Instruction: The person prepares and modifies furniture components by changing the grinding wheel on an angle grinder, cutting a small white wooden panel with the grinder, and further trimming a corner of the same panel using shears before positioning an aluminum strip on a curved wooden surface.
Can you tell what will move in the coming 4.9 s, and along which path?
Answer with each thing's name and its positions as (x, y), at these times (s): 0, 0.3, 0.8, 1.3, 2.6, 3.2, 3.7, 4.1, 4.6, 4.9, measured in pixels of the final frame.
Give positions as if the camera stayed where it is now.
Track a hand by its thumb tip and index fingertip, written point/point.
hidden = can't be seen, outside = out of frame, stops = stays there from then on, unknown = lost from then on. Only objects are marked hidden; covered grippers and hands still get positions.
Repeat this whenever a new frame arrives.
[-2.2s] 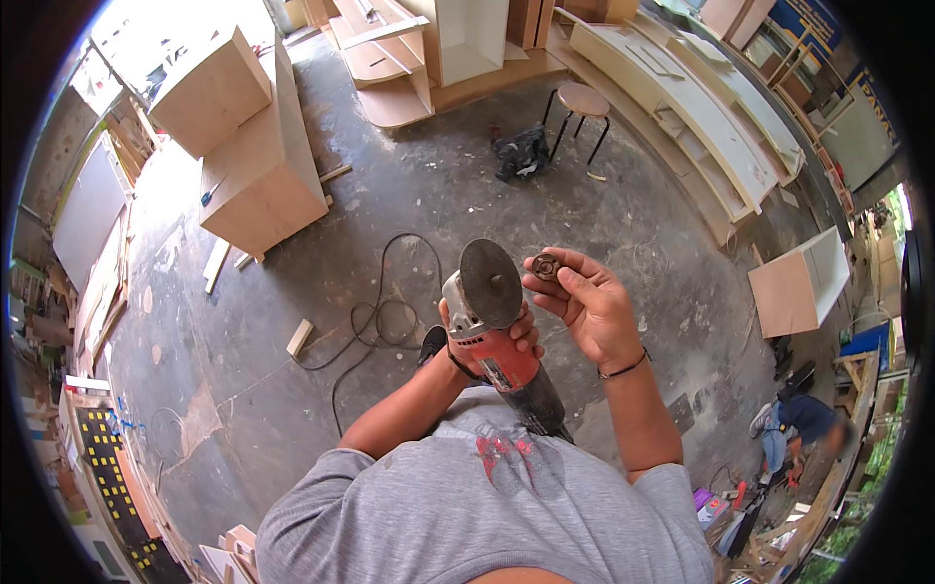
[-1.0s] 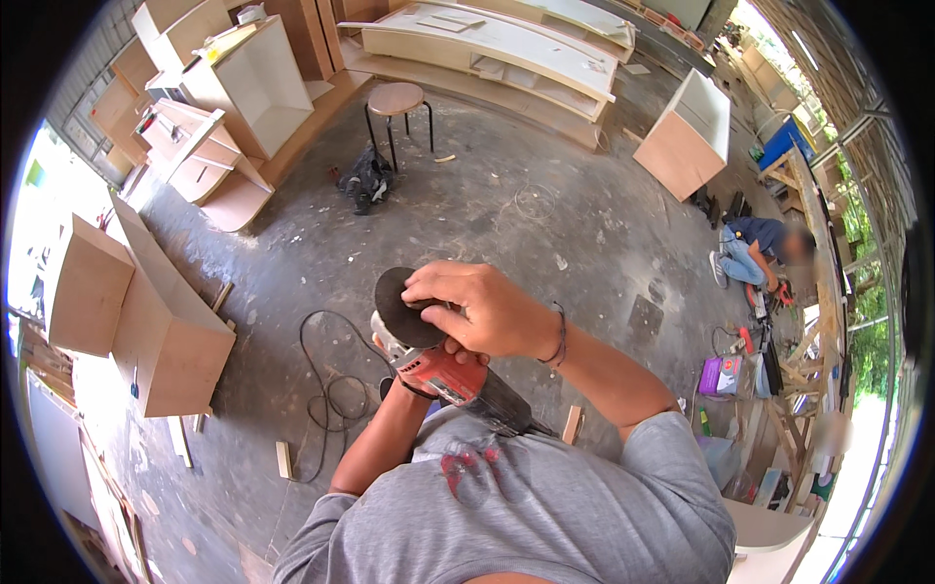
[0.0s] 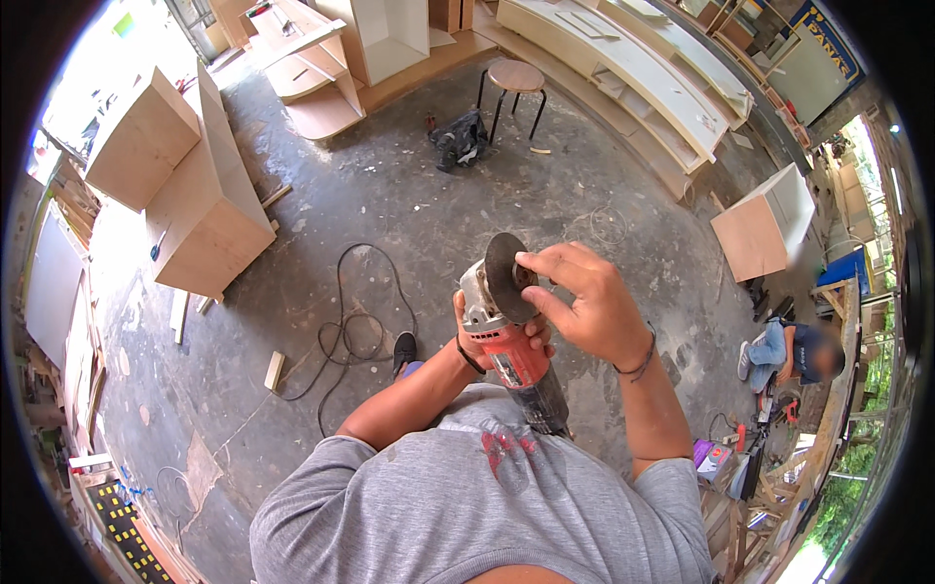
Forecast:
red angle grinder: (514, 355) (514, 354) (507, 356) (505, 352) (503, 357) (504, 358) (503, 357) (501, 357) (467, 345) (422, 332)
round metal flange nut: (523, 274) (523, 272) (518, 275) (521, 273) (507, 279) (505, 276) (510, 282) (510, 280) (473, 260) (412, 243)
left hand: (448, 289)/(530, 286) (450, 290)/(536, 280) (448, 289)/(532, 286) (443, 288)/(529, 285) (433, 296)/(518, 290) (432, 293)/(521, 283) (433, 294)/(517, 284) (431, 297)/(517, 284) (405, 279)/(493, 274) (369, 267)/(446, 261)
right hand: (536, 293)/(527, 259) (520, 294)/(533, 266) (516, 299)/(532, 274) (522, 294)/(527, 245) (526, 292)/(511, 258) (510, 296)/(521, 263) (526, 295)/(508, 257) (523, 294)/(509, 263) (489, 279)/(473, 246) (431, 259)/(409, 228)

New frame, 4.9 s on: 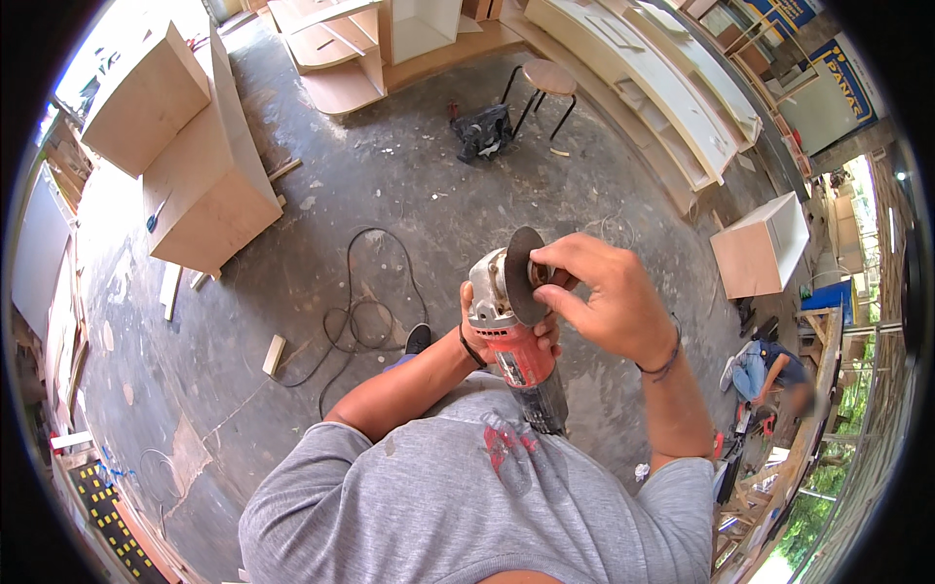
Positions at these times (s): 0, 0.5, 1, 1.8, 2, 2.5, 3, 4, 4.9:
red angle grinder: (519, 352) (472, 340) (462, 340) (467, 348) (465, 344) (466, 341) (469, 335) (457, 331) (458, 332)
round metal flange nut: (539, 272) (481, 254) (478, 255) (486, 263) (490, 260) (488, 254) (499, 253) (479, 250) (463, 251)
left hand: (461, 280)/(546, 284) (415, 266)/(507, 267) (410, 262)/(512, 267) (420, 267)/(502, 281) (426, 263)/(508, 279) (428, 263)/(512, 273) (425, 254)/(505, 260) (414, 256)/(484, 269) (419, 254)/(488, 260)
right hand: (554, 288)/(541, 257) (485, 278)/(487, 235) (478, 285)/(488, 242) (505, 280)/(504, 235) (490, 303)/(499, 239) (467, 319)/(487, 217) (451, 306)/(490, 210) (489, 278)/(478, 215) (481, 280)/(465, 225)

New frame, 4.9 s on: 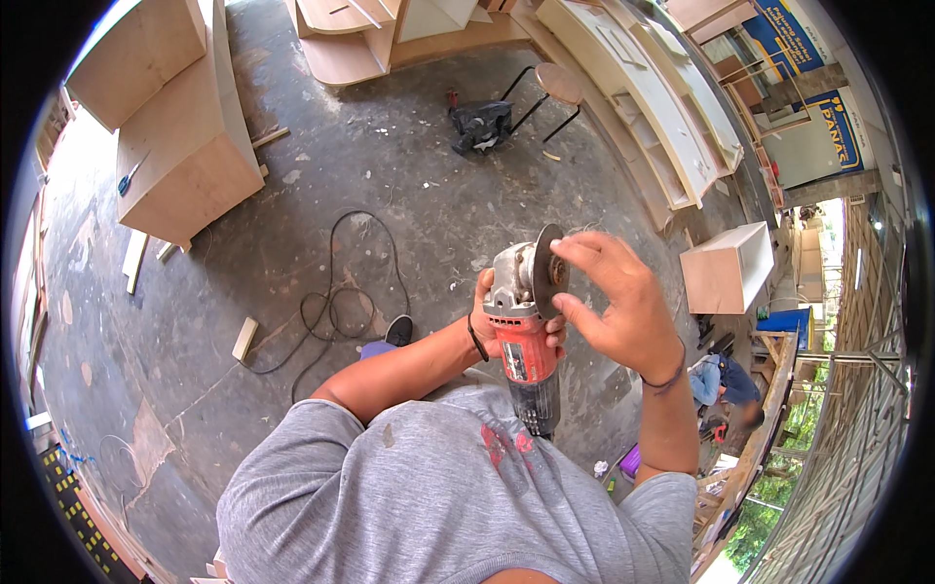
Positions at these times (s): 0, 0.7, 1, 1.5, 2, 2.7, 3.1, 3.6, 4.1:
red angle grinder: (524, 345) (527, 349) (527, 347) (528, 348) (528, 349) (530, 352) (530, 352) (519, 340) (553, 377)
left hand: (486, 262)/(560, 278) (482, 265)/(569, 272) (487, 265)/(563, 281) (487, 267)/(561, 289) (490, 268)/(563, 287) (489, 271)/(563, 289) (495, 274)/(565, 297) (474, 270)/(549, 282) (526, 312)/(586, 300)
right hand: (571, 301)/(565, 247) (540, 322)/(564, 236) (563, 305)/(577, 242) (572, 284)/(576, 249) (567, 296)/(573, 250) (565, 288)/(574, 264) (561, 287)/(577, 272) (549, 294)/(557, 252) (568, 363)/(569, 327)

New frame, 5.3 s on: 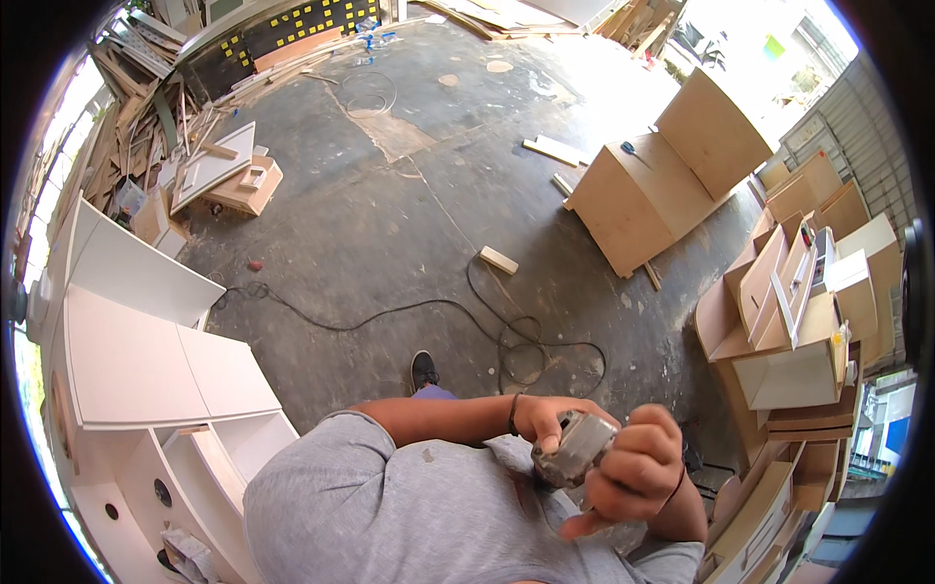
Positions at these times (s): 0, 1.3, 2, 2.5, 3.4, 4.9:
red angle grinder: (567, 460) (381, 76) (392, 24) (493, 63) hidden (457, 143)
small white wooden panel: (560, 149) (560, 149) (560, 149) (560, 149) (562, 150) (572, 132)
left hand: (548, 451)/(616, 455) (373, 94)/(417, 84) (385, 23)/(411, 21) (494, 53)/(495, 66) (536, 158)/(539, 148) (555, 123)/(549, 121)
right hand: (565, 494)/(611, 479) (387, 62)/(396, 59) outside (479, 62)/(497, 70) (480, 190)/(482, 188) (475, 143)/(469, 151)

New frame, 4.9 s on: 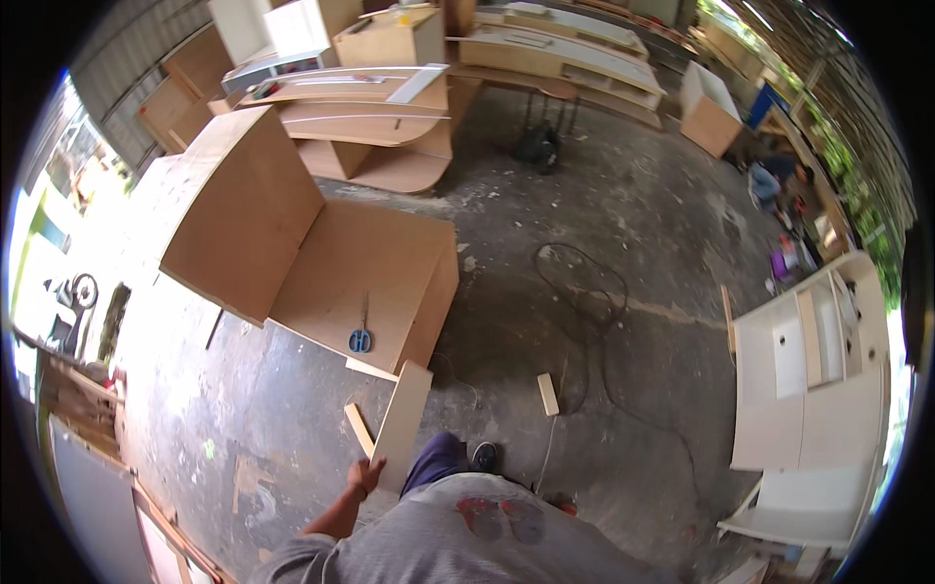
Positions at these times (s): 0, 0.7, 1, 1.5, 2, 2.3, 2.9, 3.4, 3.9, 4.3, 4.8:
red angle grinder: (564, 505) (609, 341) (588, 195) (528, 114) (493, 96) (485, 86) (489, 78) (517, 90) (526, 96) (471, 74) (443, 82)
small white wooden panel: (400, 426) (488, 238) (520, 166) (502, 111) (470, 84) (462, 74) (467, 68) (501, 75) (507, 84) (460, 59) (440, 68)
small white wooden panel: (418, 83) (418, 83) (418, 83) (418, 83) (412, 95) (414, 117) (442, 168) (471, 173) (484, 173) stops
left hand: (390, 456)/(381, 467) (479, 261)/(476, 281) (505, 189)/(509, 208) (495, 133)/(492, 153) (410, 117)/(389, 120) (395, 134)/(394, 138) (419, 148)/(421, 157) (454, 147)/(457, 153) (436, 109)/(435, 112) (417, 91)/(421, 85) (420, 85)/(422, 83)
right hand: (550, 493)/(543, 495) (613, 330)/(596, 337) (596, 185)/(575, 195) (533, 104)/(517, 121) (492, 90)/(488, 101) (483, 80)/(481, 91) (487, 73)/(485, 83) (515, 85)/(516, 93) (525, 92)/(522, 100) (471, 72)/(467, 77) (444, 82)/(440, 86)

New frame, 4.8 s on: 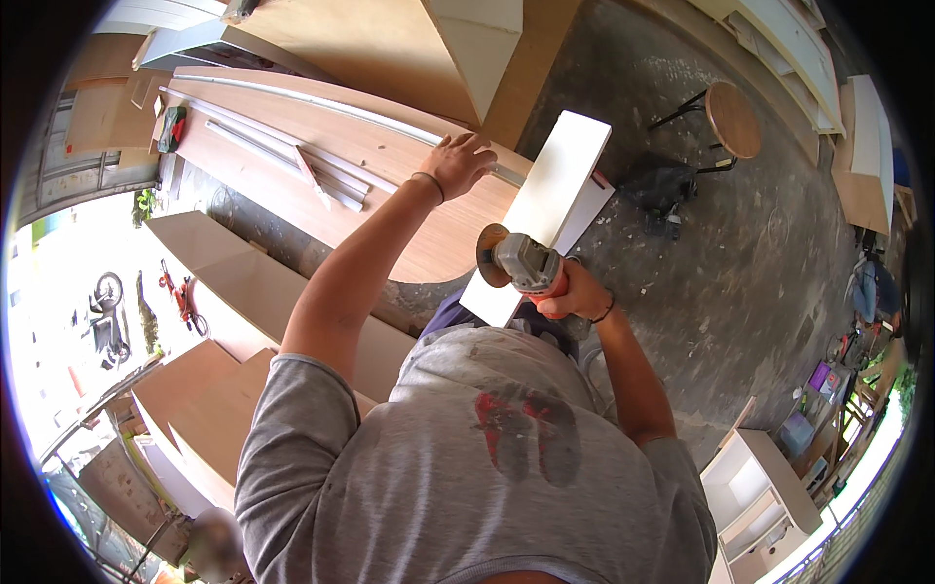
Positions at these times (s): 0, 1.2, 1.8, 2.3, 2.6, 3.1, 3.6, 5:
red angle grinder: (541, 276) (503, 265) (643, 321) (675, 325) (685, 334) (633, 330) (677, 427) (704, 465)
small white wooden panel: (544, 207) (504, 195) (508, 197) (507, 199) (511, 195) (504, 200) (504, 200) hidden
long aluminum strip: (358, 111) (361, 114) (359, 114) (354, 111) (361, 113) (387, 124) (387, 124) hidden
left hand: (485, 170)/(490, 162) (464, 171)/(462, 148) (493, 211)/(492, 181) (513, 205)/(521, 172) (525, 222)/(526, 183) (581, 368)/(594, 347) (605, 407)/(600, 397) (697, 466)/(684, 461)
right hand: (542, 309)/(532, 277) (505, 297)/(498, 261) (642, 325)/(639, 296) (685, 333)/(676, 293) (696, 342)/(689, 299) (649, 340)/(656, 308) (686, 443)/(687, 414) (591, 447)/(589, 445)

